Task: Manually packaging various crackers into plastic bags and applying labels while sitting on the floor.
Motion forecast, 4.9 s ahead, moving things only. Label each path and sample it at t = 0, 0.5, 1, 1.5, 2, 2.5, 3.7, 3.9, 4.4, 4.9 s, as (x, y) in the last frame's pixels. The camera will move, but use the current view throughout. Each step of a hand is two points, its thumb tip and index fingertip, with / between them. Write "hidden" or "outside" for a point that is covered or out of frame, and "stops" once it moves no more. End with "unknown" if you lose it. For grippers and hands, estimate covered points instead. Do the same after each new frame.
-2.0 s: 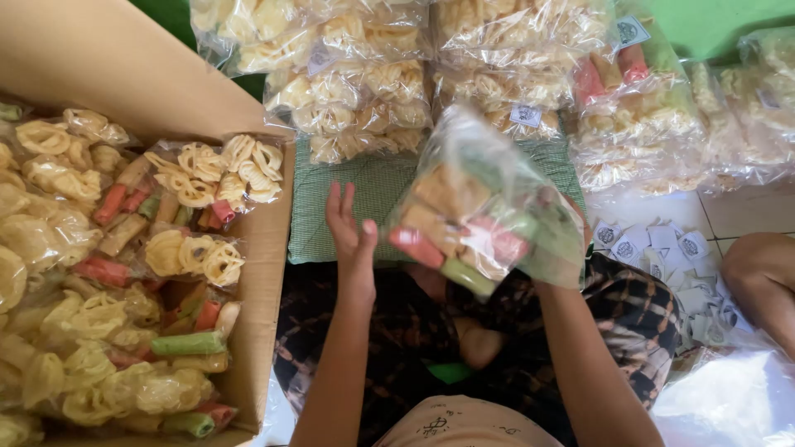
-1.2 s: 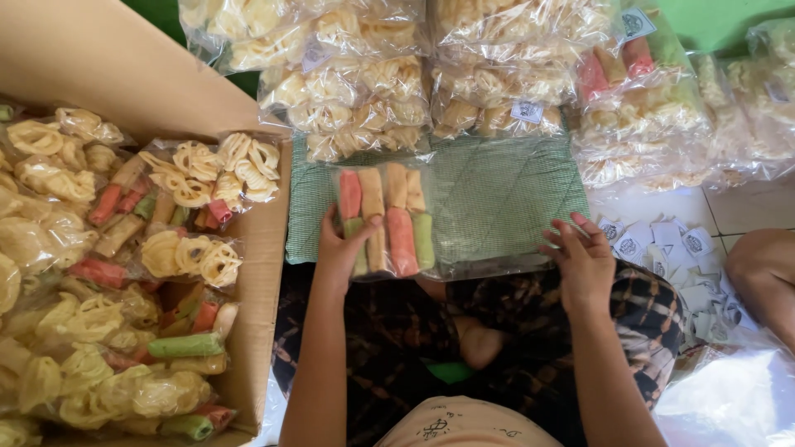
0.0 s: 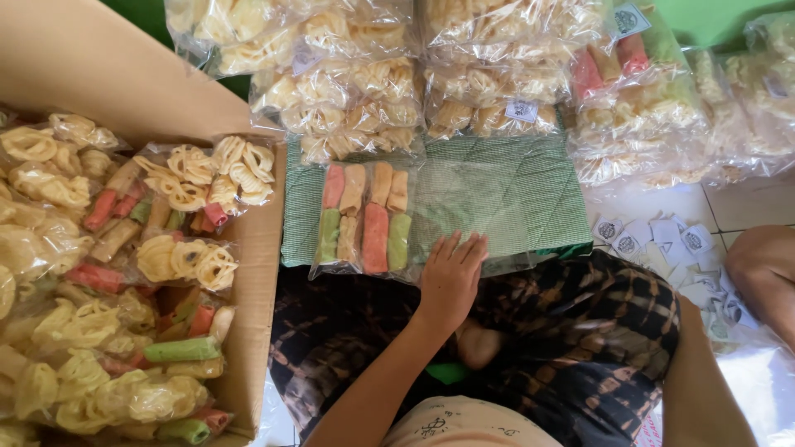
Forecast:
clear bag of colorful roll crackers: (385, 219) (380, 222) (384, 224) (383, 219) (390, 221) (400, 225) (408, 227) stops
white paper logo label: hidden hidden hidden (593, 220) (608, 235) (544, 219) (509, 225) (481, 221) (448, 224) (413, 217)
left hand: (482, 258)/(487, 239) (477, 259)/(474, 252) (474, 269)/(481, 249) (469, 254)/(464, 245) (509, 298)/(481, 254) (519, 317)/(498, 256) (514, 296)/(519, 263) (517, 297)/(527, 267) (429, 236)/(404, 200) (419, 237)/(413, 205)
right hand: (659, 307)/(661, 310) (659, 310)/(667, 303) (695, 309)/(704, 301) (602, 243)/(604, 243) (619, 232)/(673, 194) (552, 226)/(565, 217) (521, 219)/(515, 199) (507, 226)/(496, 215) (467, 237)/(462, 230) (434, 235)/(435, 228)

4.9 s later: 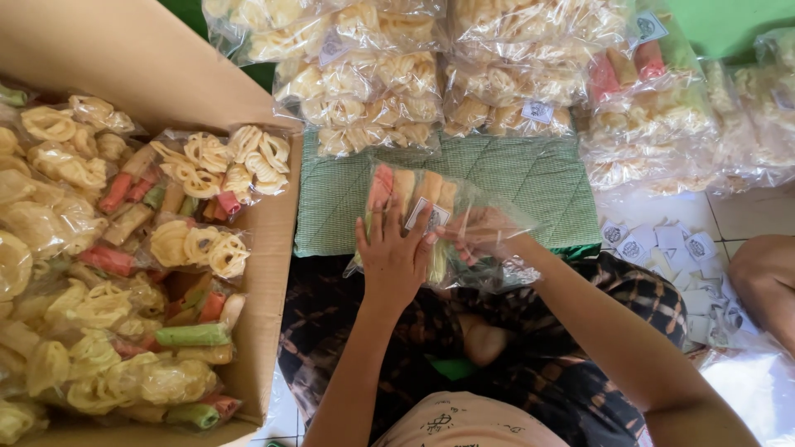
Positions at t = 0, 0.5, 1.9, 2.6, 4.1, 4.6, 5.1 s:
clear bag of colorful roll crackers: (422, 226) (414, 222) (470, 260) (461, 226) (453, 221) (464, 222) (463, 224)
white paper logo label: (426, 217) (418, 213) (458, 291) hidden hidden hidden hidden
left hand: (434, 237)/(429, 205) (422, 226)/(411, 198) (409, 219)/(421, 223) (411, 261)/(422, 261) (452, 269)/(452, 217) (390, 213)/(400, 211) (408, 236)/(408, 246)
right hand: (447, 235)/(447, 229) (580, 226)/(576, 231) (512, 235)/(515, 238) (530, 250)/(525, 240) (475, 276)/(472, 218) (529, 211)/(524, 223) (544, 212)/(536, 220)

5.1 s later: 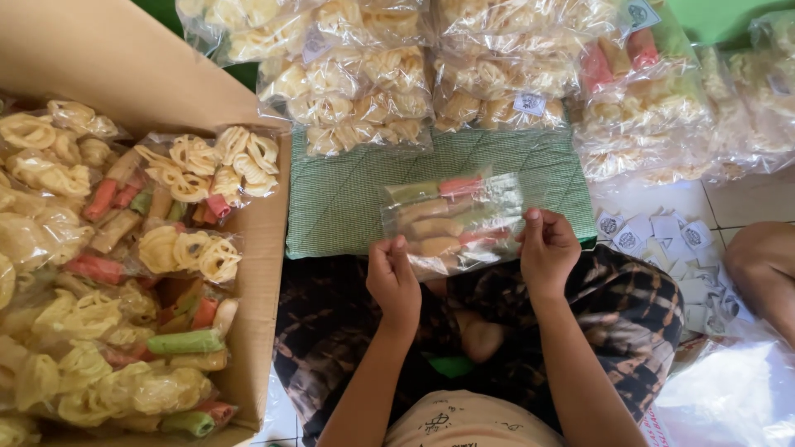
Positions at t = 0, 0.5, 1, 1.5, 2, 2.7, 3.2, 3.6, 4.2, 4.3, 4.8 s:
clear bag of colorful roll crackers: (453, 223) (451, 227) (446, 222) (437, 196) (442, 197) (479, 209) (748, 23) (661, 8) (657, 15) stops
white paper logo label: hidden hidden hidden (444, 171) (440, 177) (479, 191) (577, 84) outside outside stops
left hand: (398, 238)/(399, 248) (397, 223)/(401, 244) (393, 218)/(385, 207) (346, 201)/(365, 198) (446, 210)/(410, 176) (439, 248)/(397, 208) (371, 261)/(363, 239) stops
right hand: (536, 209)/(528, 217) (512, 205)/(511, 218) (513, 210)/(509, 200) (492, 229)/(489, 226) (507, 221)/(522, 199) (522, 228)/(544, 198) (782, 58)/(764, 66) (643, 16)/(677, 31) (650, 52)/(642, 61) (649, 59)/(643, 67) outside

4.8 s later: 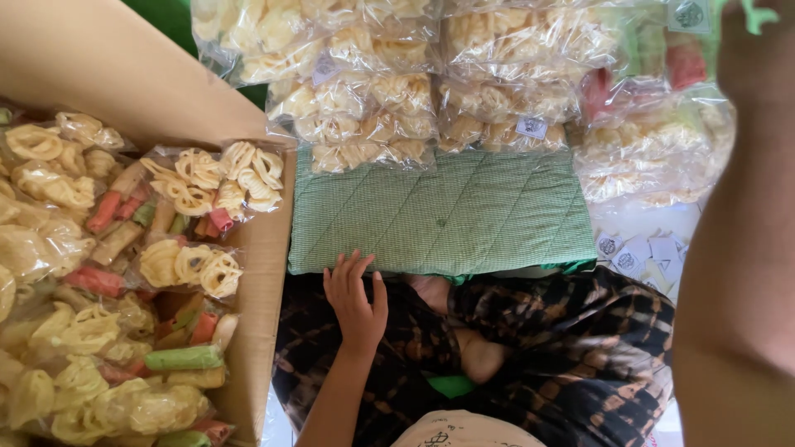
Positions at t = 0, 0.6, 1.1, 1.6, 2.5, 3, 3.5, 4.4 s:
white paper logo label: (688, 16) (680, 24) (673, 30) stops
left hand: (376, 274)/(373, 259) (379, 274)/(377, 260) (381, 272)/(377, 256) (378, 270)/(376, 256) (386, 276)/(378, 260) (364, 277)/(364, 262) (271, 268)/(263, 254) (215, 269)/(193, 273)
right hand: outside/(753, 4) (616, 91)/(633, 30) (667, 111)/(698, 95) (697, 202)/(657, 229) (614, 227)/(627, 221) (587, 265)/(590, 254) stops

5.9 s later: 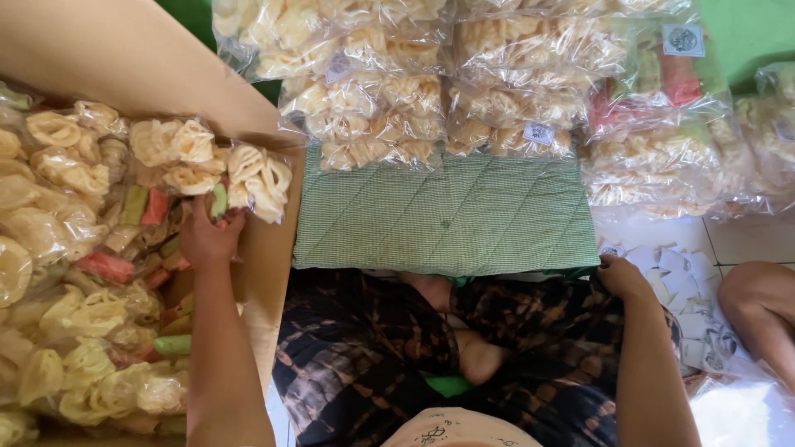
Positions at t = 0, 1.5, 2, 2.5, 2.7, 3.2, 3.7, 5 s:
small packet of colorful roll crackers: (209, 204) (182, 235) (328, 203) (314, 196) (312, 194) (346, 206) (351, 202) (338, 186)
left hand: (241, 213)/(208, 192) (179, 252)/(139, 227) (354, 242)/(356, 198) (301, 187)/(270, 176) (319, 188)/(281, 169) (347, 192)/(309, 207) (368, 206)/(359, 207) (208, 242)/(192, 237)

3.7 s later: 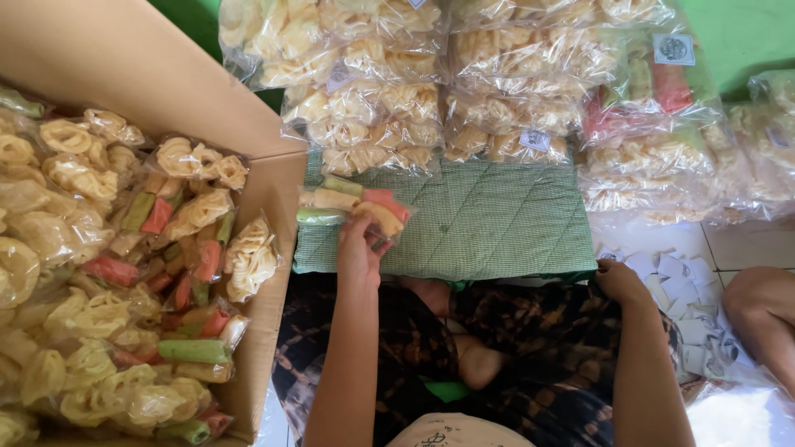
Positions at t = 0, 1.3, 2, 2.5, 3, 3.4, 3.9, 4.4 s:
small packet of colorful roll crackers: (352, 206) (340, 190) stops
small packet of colorful roll crackers: (200, 263) (200, 263) (203, 263) (204, 255) (216, 251) (237, 226) (355, 243) (348, 222)
left hand: (369, 211)/(360, 212) (212, 246)/(196, 241) (246, 264)/(191, 273) (231, 267)/(182, 260) (225, 267)/(193, 263) (242, 228)/(227, 209) (380, 294)/(362, 222) (362, 245)/(359, 213)

